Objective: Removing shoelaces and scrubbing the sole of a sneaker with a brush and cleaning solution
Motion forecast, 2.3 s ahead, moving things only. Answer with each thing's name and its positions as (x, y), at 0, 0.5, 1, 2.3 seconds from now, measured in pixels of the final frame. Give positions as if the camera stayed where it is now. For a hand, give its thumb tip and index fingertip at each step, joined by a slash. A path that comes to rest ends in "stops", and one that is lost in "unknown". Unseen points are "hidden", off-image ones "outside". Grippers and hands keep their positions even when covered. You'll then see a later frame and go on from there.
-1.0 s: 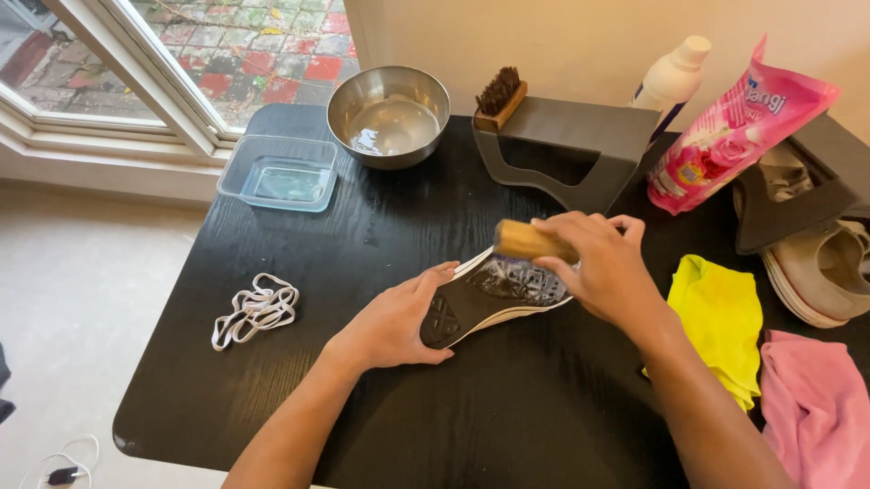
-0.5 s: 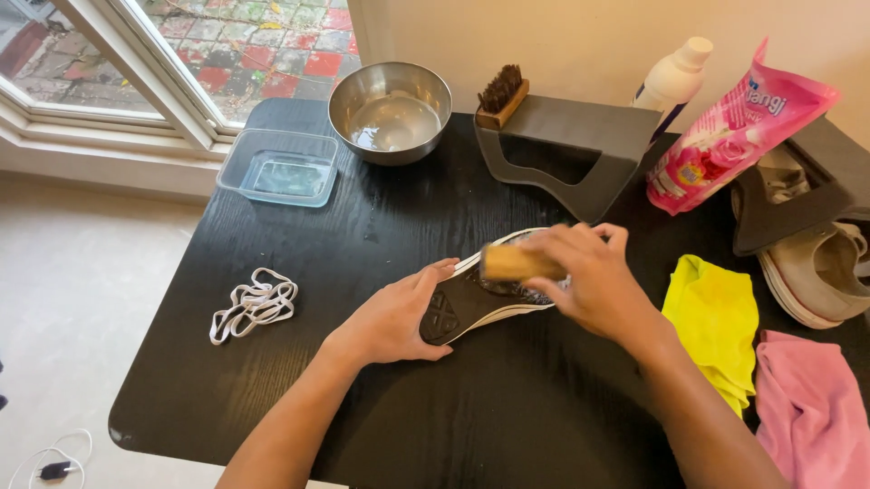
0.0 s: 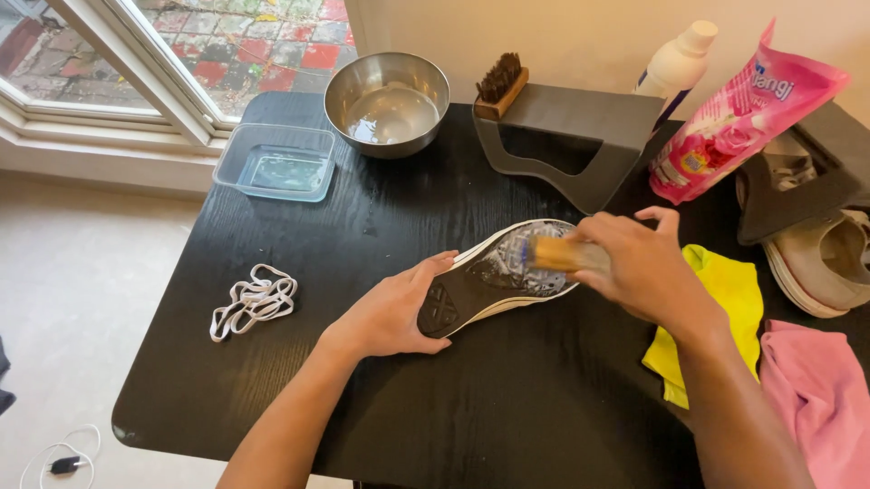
wooden scrub brush with blue bristles: (564, 255) (575, 284) (580, 240) (546, 223)
right hand: (576, 283)/(573, 248) (588, 294)/(588, 270) (587, 262)/(590, 230) (545, 251)/(545, 214)

